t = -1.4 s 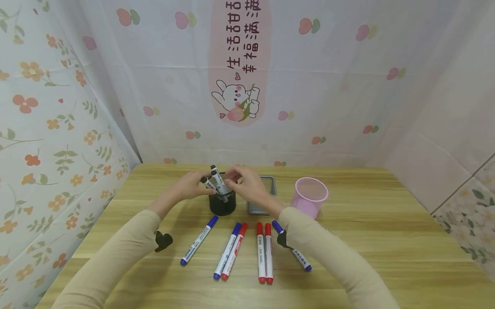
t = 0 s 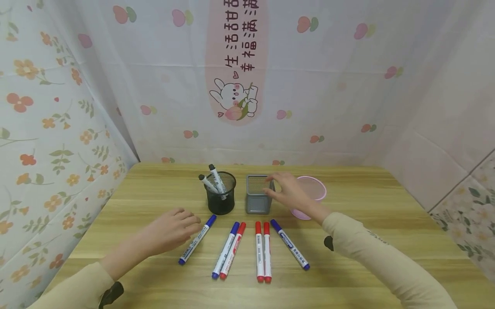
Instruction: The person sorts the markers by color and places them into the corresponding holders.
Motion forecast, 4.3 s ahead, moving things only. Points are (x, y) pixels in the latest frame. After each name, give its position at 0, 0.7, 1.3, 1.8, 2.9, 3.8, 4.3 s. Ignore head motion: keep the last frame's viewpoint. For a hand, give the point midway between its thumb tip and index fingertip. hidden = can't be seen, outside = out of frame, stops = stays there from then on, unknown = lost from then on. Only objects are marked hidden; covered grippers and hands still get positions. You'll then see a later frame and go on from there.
blue-capped white marker: (198, 239) (200, 239) (204, 240) (206, 240) (231, 231) (243, 207) (247, 192)
left hand: (197, 233) (195, 257) (202, 259) (208, 254) (238, 222) (249, 200) (253, 184)

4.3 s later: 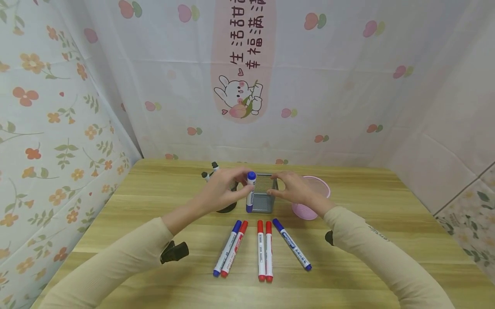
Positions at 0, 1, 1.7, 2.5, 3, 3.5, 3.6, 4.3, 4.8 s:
blue-capped white marker: (251, 191) (261, 167) (266, 158) (263, 172) (258, 180) (256, 185) stops
left hand: (256, 183) (267, 155) (272, 147) (268, 163) (265, 172) (262, 177) (262, 178) (260, 171) (254, 178)

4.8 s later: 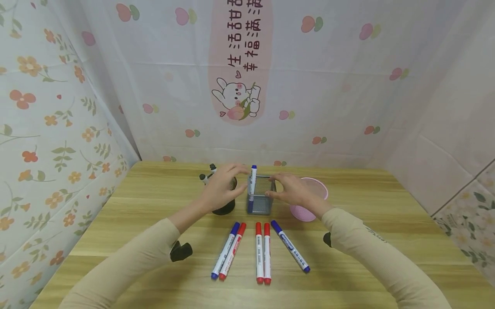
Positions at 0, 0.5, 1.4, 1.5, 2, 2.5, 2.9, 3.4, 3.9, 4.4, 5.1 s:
blue-capped white marker: (225, 251) (225, 251) (229, 250) (229, 250) (228, 249) (237, 246) (244, 231) (251, 217) (251, 199) (255, 178) (258, 161)
left hand: (251, 180) (234, 232) (229, 275) (229, 275) (234, 268) (244, 252) (250, 228) (256, 211) (256, 190) (260, 166) (264, 148)

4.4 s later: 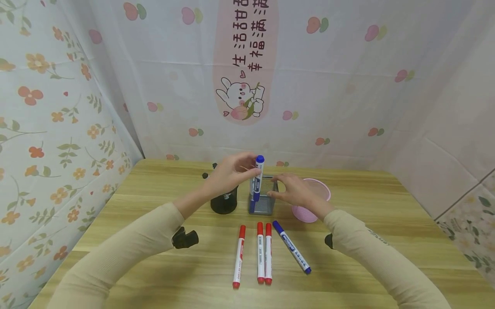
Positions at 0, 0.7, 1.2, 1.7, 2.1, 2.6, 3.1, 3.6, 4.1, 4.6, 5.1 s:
blue-capped white marker: (258, 178) (262, 161) (264, 168) (261, 179) (260, 185) (259, 189) stops
left hand: (264, 166) (267, 148) (269, 156) (267, 169) (266, 175) (266, 180) (266, 175) (288, 219) (299, 260) (308, 281) (306, 277)

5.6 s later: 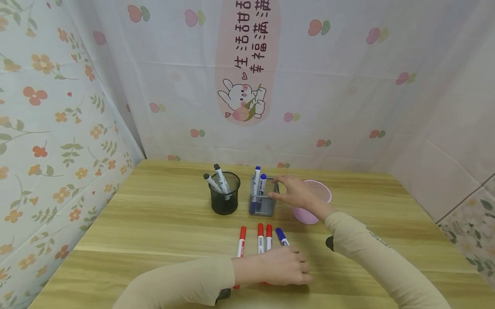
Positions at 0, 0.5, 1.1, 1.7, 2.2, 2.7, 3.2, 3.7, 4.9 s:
blue-capped white marker: (292, 252) (295, 255) (285, 229) (277, 204) (267, 165) (263, 162) (261, 171) (259, 185) (259, 194)
left hand: (309, 281) (315, 266) (299, 221) (290, 189) (276, 146) (271, 145) (269, 155) (268, 172) (266, 178)

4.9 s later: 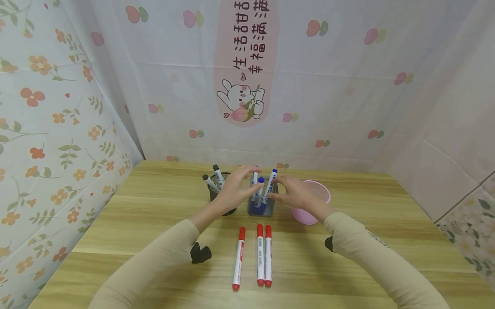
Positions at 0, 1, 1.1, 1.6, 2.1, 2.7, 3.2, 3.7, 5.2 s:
red-capped white marker: (239, 258) (239, 258) (239, 258) (239, 258) (239, 258) (237, 259) (240, 258) (248, 244) (310, 196)
left hand: (265, 179) (240, 237) (237, 243) (239, 271) (242, 274) (240, 278) (244, 275) (253, 249) (318, 191)
right hand: (272, 189) (312, 184) (317, 186) (327, 196) stops

